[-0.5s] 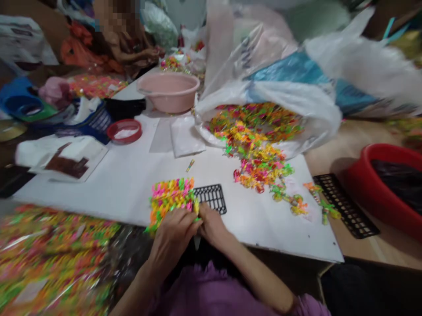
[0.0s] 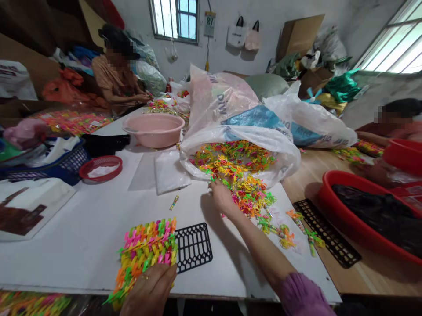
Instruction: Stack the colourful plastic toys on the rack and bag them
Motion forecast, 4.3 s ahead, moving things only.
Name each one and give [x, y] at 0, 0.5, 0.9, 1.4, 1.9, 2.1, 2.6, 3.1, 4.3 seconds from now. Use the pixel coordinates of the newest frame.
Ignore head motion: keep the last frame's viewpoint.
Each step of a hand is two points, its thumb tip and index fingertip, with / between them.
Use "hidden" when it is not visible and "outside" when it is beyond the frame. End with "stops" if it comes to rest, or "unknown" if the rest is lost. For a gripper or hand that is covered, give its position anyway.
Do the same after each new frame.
green and red plastic toy bicycle: [213, 178] [206, 201] [194, 220] [185, 228] [181, 225] [182, 224] [182, 224] hidden hidden
orange and red plastic toy bicycle: hidden hidden [226, 215] [226, 215] [226, 215] [227, 212] [228, 218] [212, 216] [181, 249]
left hand: [165, 284]/[179, 272] [136, 254]/[141, 242] [175, 237]/[180, 234] [183, 238]/[185, 229] [184, 237]/[185, 233] [183, 235]/[183, 235] [184, 236]/[183, 238] [179, 226]/[180, 229] [183, 271]/[188, 263]
right hand: [213, 197]/[209, 193] [213, 201]/[212, 199] [191, 228]/[189, 225] [185, 239]/[181, 234] [189, 236]/[185, 233] [225, 208]/[222, 209] [228, 208]/[225, 208] [221, 212]/[222, 211] [185, 265]/[182, 265]

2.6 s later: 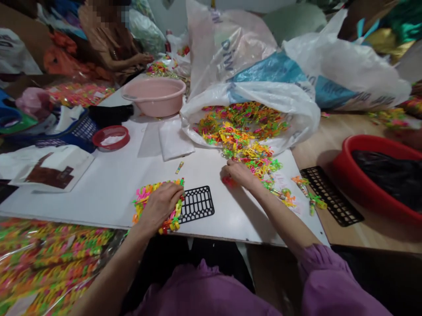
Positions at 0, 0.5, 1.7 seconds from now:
orange and red plastic toy bicycle: [228, 180] [212, 177] [182, 200]
left hand: [184, 191]/[184, 193] [179, 183]/[181, 186] [184, 216]/[189, 211]
right hand: [229, 171]/[227, 172] [221, 175]/[223, 174] [188, 213]/[185, 213]

